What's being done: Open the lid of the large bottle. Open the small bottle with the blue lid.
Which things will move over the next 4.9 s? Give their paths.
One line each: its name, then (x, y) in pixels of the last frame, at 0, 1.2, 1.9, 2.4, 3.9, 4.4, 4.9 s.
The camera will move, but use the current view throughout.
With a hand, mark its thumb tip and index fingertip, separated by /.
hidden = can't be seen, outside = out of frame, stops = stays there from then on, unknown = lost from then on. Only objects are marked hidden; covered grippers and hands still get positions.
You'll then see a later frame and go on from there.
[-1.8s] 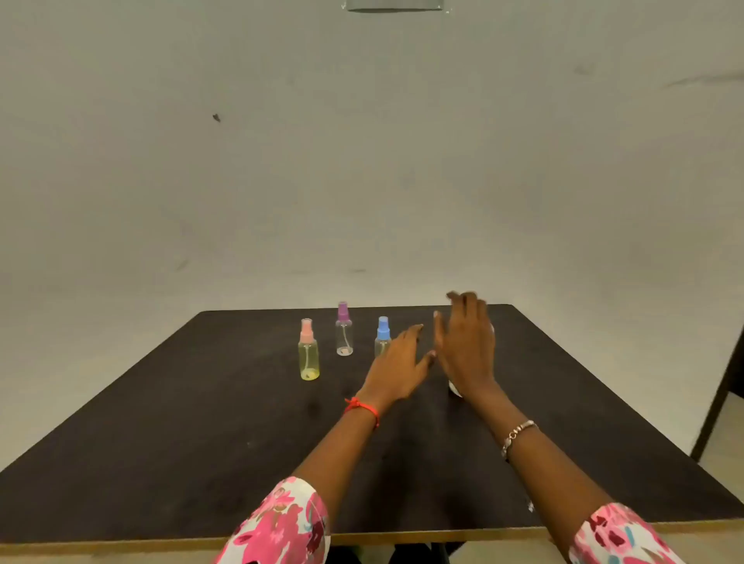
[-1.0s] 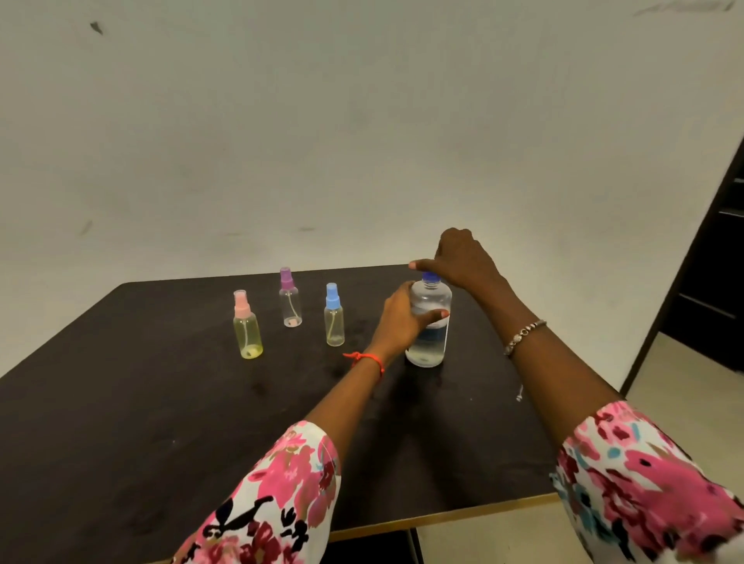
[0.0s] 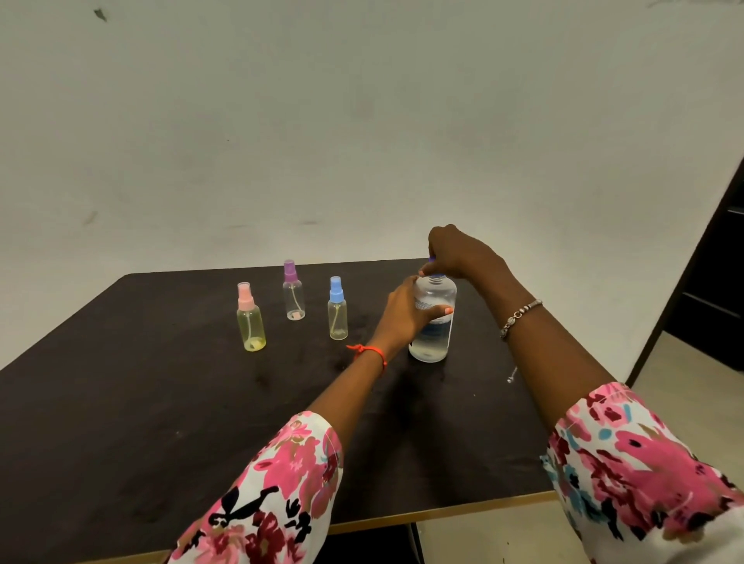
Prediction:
dark blue screw cap: (436, 266) (435, 262) (470, 353) hidden hidden hidden (470, 355)
small yellowish clear bottle: (337, 319) (337, 319) (337, 319) (337, 319) (340, 317) (322, 320) (312, 315)
light blue spray top: (336, 288) (336, 288) (336, 288) (336, 288) (352, 297) (368, 279) (376, 330)
left hand: (448, 306)/(427, 279) (448, 307)/(427, 283) (451, 312)/(425, 282) (349, 297)/(316, 269) (353, 313)/(345, 296) (333, 322)/(327, 312) (323, 317)/(313, 310)
right hand: (420, 275)/(432, 257) (435, 268)/(429, 265) (463, 364)/(474, 348) (397, 257)/(395, 243) (343, 294)/(349, 293) (360, 287)/(359, 275) (369, 333)/(381, 326)

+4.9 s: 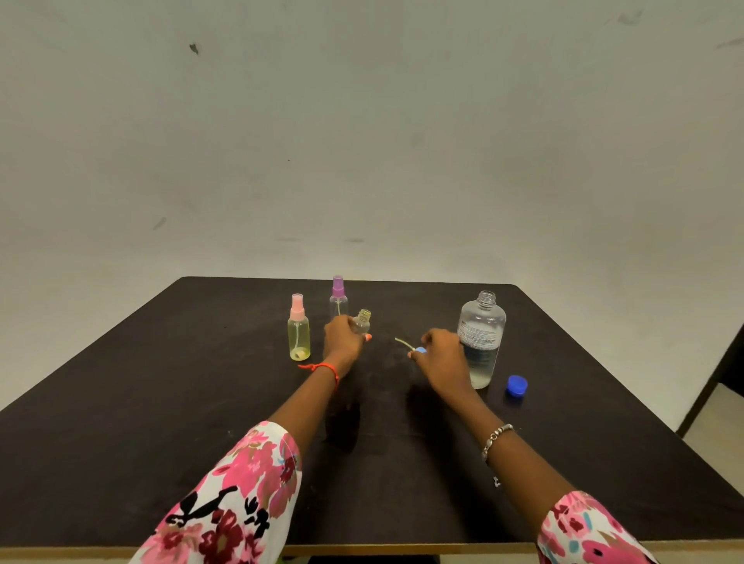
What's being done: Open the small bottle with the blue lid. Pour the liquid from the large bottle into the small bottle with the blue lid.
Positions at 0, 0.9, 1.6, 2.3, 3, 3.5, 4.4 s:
large clear plastic bottle: (479, 343) (479, 343) (479, 343) (479, 343) (468, 269) (469, 224) (463, 221)
small yellowish clear bottle: (359, 330) (379, 344) (380, 343) (382, 342) (387, 286) (388, 258) (390, 260)
light blue spray top: (421, 351) (407, 377) (413, 370) (413, 378) stops
left hand: (368, 334)/(359, 326) (388, 341)/(377, 337) (390, 340)/(380, 333) (393, 339)/(383, 332) (400, 282)/(380, 265) (401, 252)/(381, 237) (402, 256)/(383, 239)
right hand: (413, 354)/(424, 348) (405, 372)/(420, 367) (404, 371)/(422, 366) (450, 321)/(479, 321) (442, 286)/(464, 242) (441, 251)/(449, 195) (439, 251)/(436, 195)

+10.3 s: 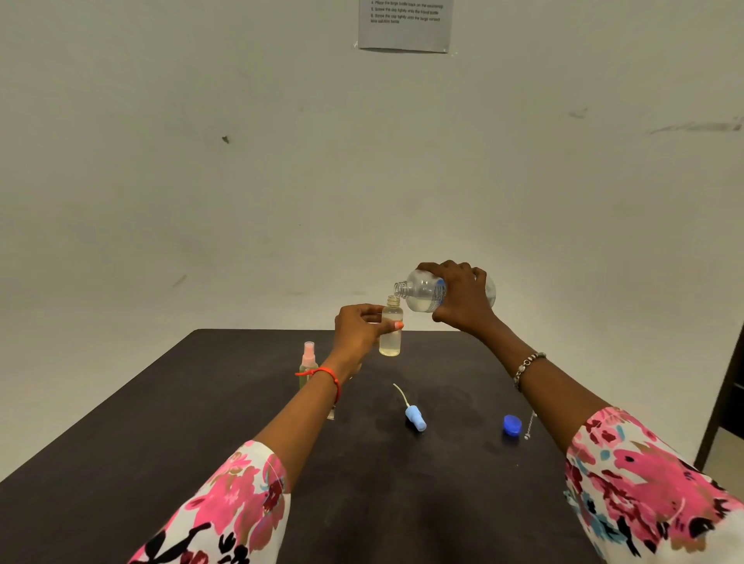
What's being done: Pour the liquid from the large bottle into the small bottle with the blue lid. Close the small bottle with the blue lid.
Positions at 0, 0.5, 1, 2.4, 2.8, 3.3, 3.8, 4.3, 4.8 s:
large clear plastic bottle: (445, 291) (438, 338) (452, 370) stops
small yellowish clear bottle: (391, 328) (390, 339) (389, 350) (383, 339) stops
light blue spray top: (416, 417) (416, 417) (416, 417) (430, 258) (409, 267) (411, 258) (388, 304) stops
left hand: (400, 323)/(385, 310) (399, 338)/(386, 324) (399, 348)/(386, 335) (392, 334)/(377, 321) (393, 335)/(377, 321) (388, 339)/(371, 323) (393, 334)/(379, 321) stops
right hand: (434, 313)/(421, 268) (429, 349)/(435, 313) (443, 376)/(458, 349) (424, 268)/(428, 266) (409, 274)/(407, 276) (409, 267)/(407, 269) (382, 307)/(391, 310) (384, 299)/(388, 293) (378, 313)/(384, 303)

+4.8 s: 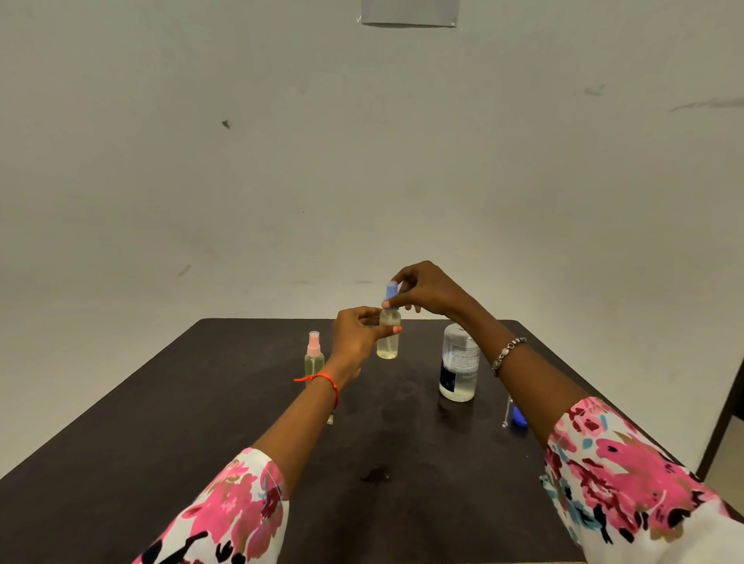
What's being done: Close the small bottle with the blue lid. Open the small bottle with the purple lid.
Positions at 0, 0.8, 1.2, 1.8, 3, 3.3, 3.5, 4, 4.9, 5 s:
small yellowish clear bottle: (388, 331) (390, 333) (391, 335) (387, 341) (407, 371) stops
light blue spray top: (392, 294) (395, 296) (394, 299) (393, 306) (409, 342) stops
left hand: (398, 325)/(383, 311) (400, 326)/(386, 312) (398, 328)/(384, 314) (397, 332)/(384, 316) (408, 438)/(387, 395) (408, 438)/(387, 395) (407, 435)/(386, 393) (376, 369)/(361, 341) (361, 327)/(354, 329) (360, 325)/(354, 322)
right hand: (384, 302)/(390, 292) (379, 302)/(391, 297) (379, 306)/(397, 308) (379, 312)/(403, 320) (400, 354)/(412, 357) (391, 334)/(408, 321) (363, 321)/(371, 296) (356, 317)/(349, 311) (349, 306)/(344, 296) (346, 312)/(339, 301)

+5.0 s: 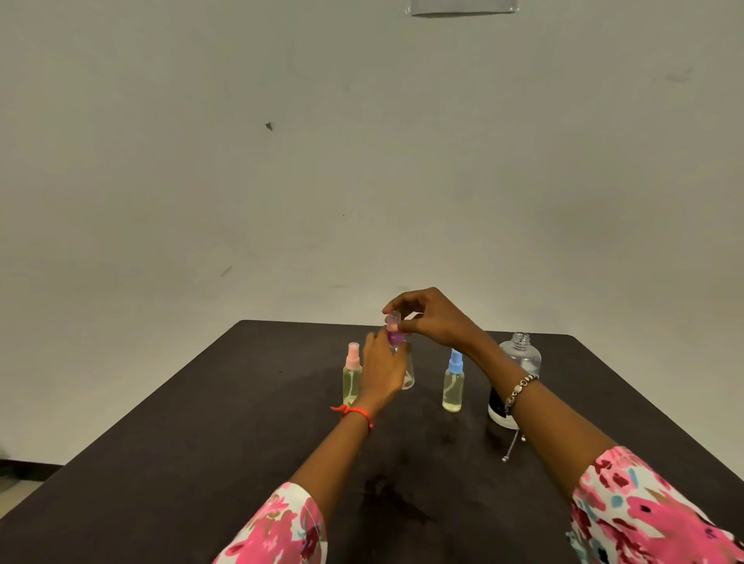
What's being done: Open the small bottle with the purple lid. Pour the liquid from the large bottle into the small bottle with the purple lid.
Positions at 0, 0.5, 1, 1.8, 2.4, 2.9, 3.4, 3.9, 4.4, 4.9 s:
small colorless clear bottle: (405, 367) (400, 368) (411, 356) (418, 365) (421, 369) (417, 374) (397, 371) (409, 376) stops
purple spray top: (395, 333) (402, 328) (417, 314) (431, 326) (433, 333) (441, 329) (469, 394) (459, 412) (447, 434) (453, 439)
left hand: (404, 339)/(397, 335) (417, 338)/(403, 332) (426, 347)/(408, 335) (429, 362)/(415, 348) (432, 366)/(419, 353) (427, 378)/(415, 363) (409, 368)/(396, 360) (422, 371)/(405, 363) stops
right hand: (391, 325)/(383, 313) (390, 325)/(404, 322) (402, 324)/(421, 327) (409, 335)/(409, 326) (415, 330)/(426, 333) (431, 336)/(427, 338) (464, 397)/(455, 387) (438, 443)/(430, 420) (438, 427)/(433, 405) (491, 373)/(539, 353)

